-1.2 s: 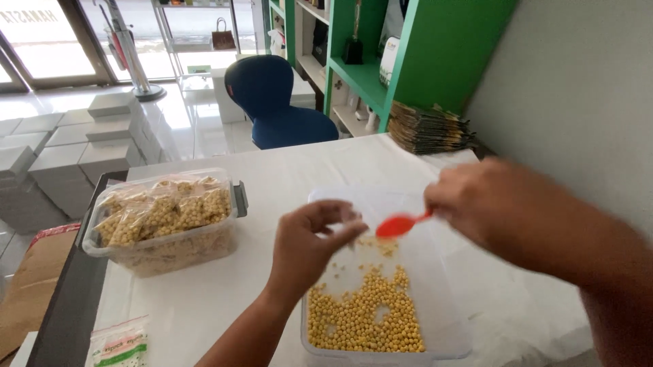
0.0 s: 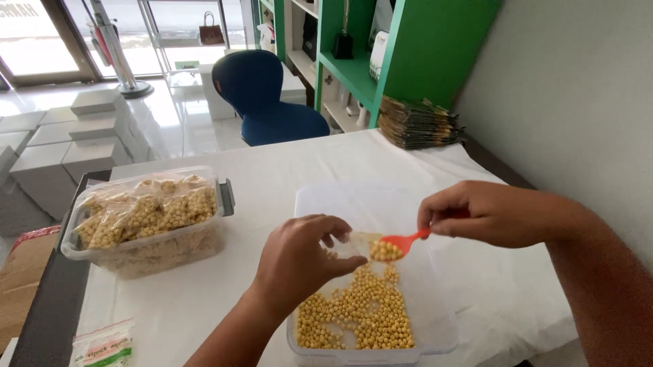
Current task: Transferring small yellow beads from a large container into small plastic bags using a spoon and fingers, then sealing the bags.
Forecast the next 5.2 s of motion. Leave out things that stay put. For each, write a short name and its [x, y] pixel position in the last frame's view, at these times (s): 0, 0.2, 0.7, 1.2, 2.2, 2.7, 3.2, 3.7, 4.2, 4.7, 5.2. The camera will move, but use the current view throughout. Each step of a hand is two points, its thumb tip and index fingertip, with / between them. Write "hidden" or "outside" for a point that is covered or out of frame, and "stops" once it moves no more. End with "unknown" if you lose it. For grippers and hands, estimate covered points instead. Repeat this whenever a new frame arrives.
red plastic spoon: [404, 243] [398, 234] [395, 233] [407, 204] [370, 302] [392, 229] [391, 231] [394, 270] [363, 331] stops
small clear plastic bag: [350, 247] [346, 248] [347, 250] [341, 236] [333, 242] [340, 249] [341, 249] [335, 242] [336, 261] [347, 246] [356, 244]
left hand: [368, 263]/[351, 236] [370, 266]/[353, 241] [372, 266]/[353, 245] [364, 243]/[347, 220] [364, 255]/[348, 227] [367, 262]/[356, 231] [368, 261]/[355, 232] [367, 254]/[347, 232] [359, 248]/[324, 249] [344, 230]/[343, 227] [350, 230]/[351, 229]
right hand: [431, 230]/[427, 243] [426, 221]/[418, 237] [421, 221]/[412, 237] [433, 210]/[434, 220] [393, 283]/[392, 293] [425, 218]/[418, 233] [420, 223]/[413, 237] [422, 258]/[416, 266] [338, 269]/[333, 248] [354, 228]/[356, 232] [363, 223]/[364, 232]

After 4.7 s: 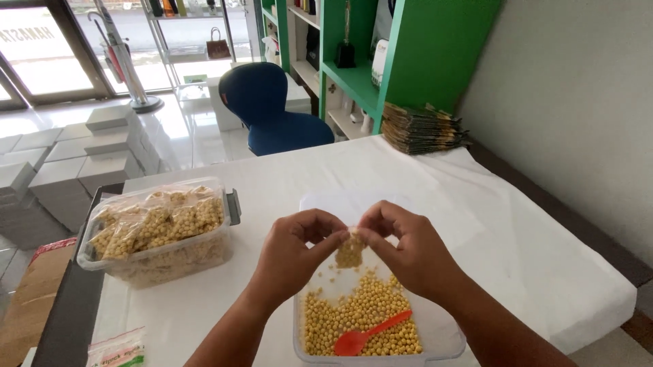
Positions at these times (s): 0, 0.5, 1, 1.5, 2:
left hand: [347, 234]/[346, 232] [352, 234]/[354, 233] [356, 237]/[355, 243] [350, 236]/[348, 239] [347, 234]/[345, 242]

